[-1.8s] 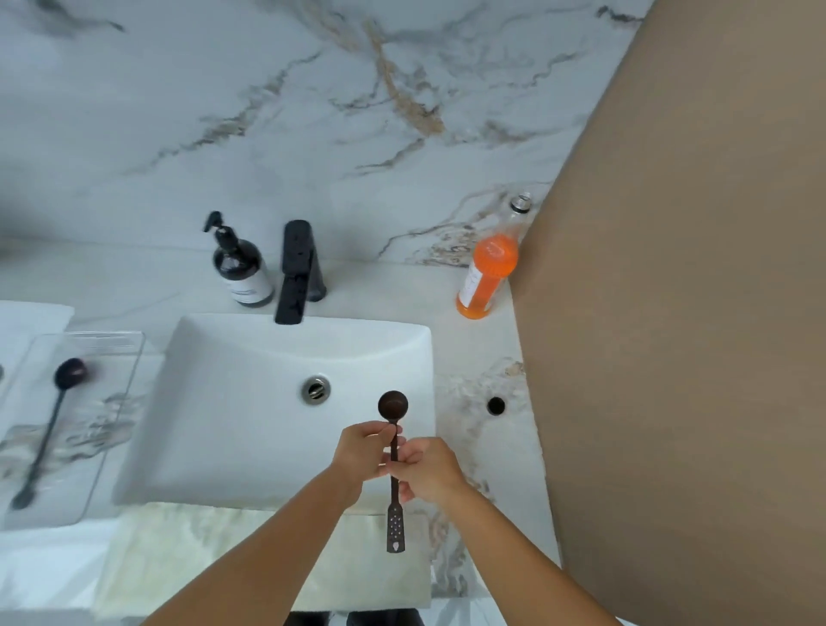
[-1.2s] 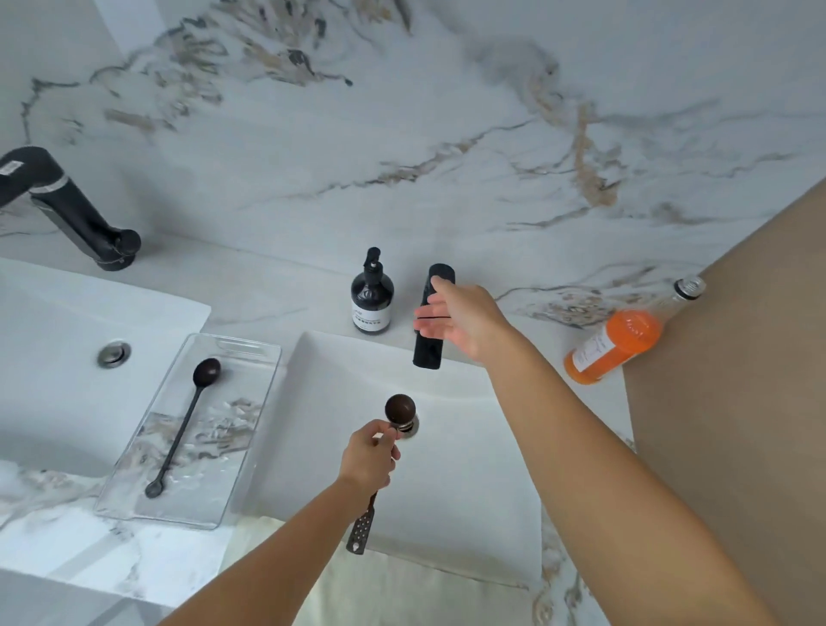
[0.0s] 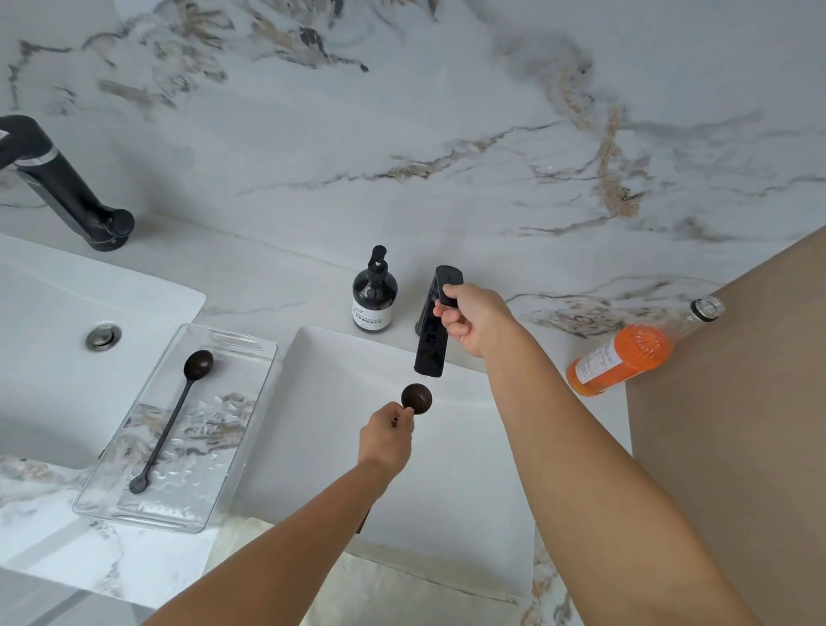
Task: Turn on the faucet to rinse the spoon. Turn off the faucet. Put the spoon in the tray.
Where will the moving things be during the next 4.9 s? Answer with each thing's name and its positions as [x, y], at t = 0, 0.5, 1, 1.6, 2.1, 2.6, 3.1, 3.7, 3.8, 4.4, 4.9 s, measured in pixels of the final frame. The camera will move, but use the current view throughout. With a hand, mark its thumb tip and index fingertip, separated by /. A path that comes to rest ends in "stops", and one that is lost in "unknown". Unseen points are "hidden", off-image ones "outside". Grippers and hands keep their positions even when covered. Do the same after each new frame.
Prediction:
dark spoon with perforated handle end: [388, 458] [388, 455] [389, 445] [388, 441] [398, 439] [402, 454] [403, 442] [395, 448] [391, 452] [415, 454] [436, 447]
left hand: [404, 407]/[407, 431] [403, 405]/[406, 428] [407, 399]/[410, 419] [405, 396]/[412, 416] [419, 393]/[427, 406] [425, 405]/[430, 409] [427, 398]/[431, 407] [408, 412]/[422, 421] [404, 415]/[419, 423] [423, 418]/[416, 462] [449, 416]/[452, 456]
right hand: [445, 296]/[443, 304] [425, 391]/[418, 399] [418, 401]/[410, 395] [417, 396]/[414, 397] [426, 379]/[428, 394] [433, 405]/[416, 394] [438, 400]/[420, 382] [475, 344]/[450, 301] [469, 361]/[451, 311] [439, 396]/[434, 388] [457, 389]/[445, 364]

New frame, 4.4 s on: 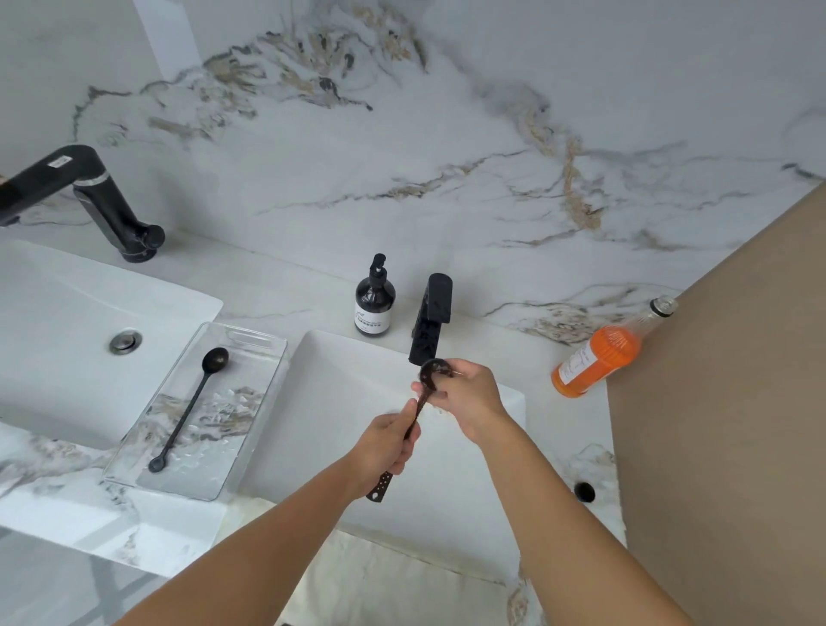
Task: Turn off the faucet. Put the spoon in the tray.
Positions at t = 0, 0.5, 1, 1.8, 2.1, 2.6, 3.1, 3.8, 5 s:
dark spoon with perforated handle end: [408, 431] [426, 420] [454, 371] [454, 390] [447, 374] [378, 350] [348, 339] [267, 369] [218, 404]
left hand: [415, 399]/[409, 436] [438, 392]/[439, 425] [456, 358]/[482, 355] [467, 357]/[484, 364] [448, 381]/[464, 389] [369, 361]/[374, 355] [351, 340]/[358, 328] [263, 407]/[255, 422] [217, 427]/[195, 435]
right hand: [430, 381]/[425, 374] [445, 370]/[434, 348] [466, 317]/[449, 290] [472, 309]/[452, 301] [464, 307]/[456, 297] [429, 303]/[410, 291] [391, 290]/[374, 278] [267, 378]/[274, 376] [233, 405]/[232, 401]

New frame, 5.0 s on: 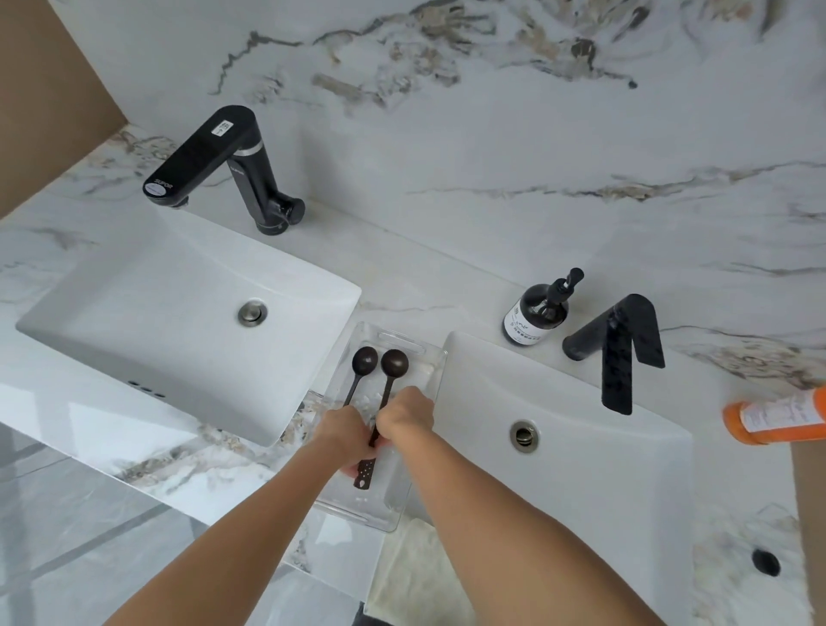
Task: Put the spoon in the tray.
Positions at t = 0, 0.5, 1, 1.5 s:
left hand: [379, 442]/[362, 452] [361, 460]/[361, 465] [362, 454]/[356, 454] [363, 432]/[364, 427]
right hand: [389, 417]/[387, 411] [393, 402]/[397, 394] [390, 403]/[399, 393] [437, 404]/[430, 398]

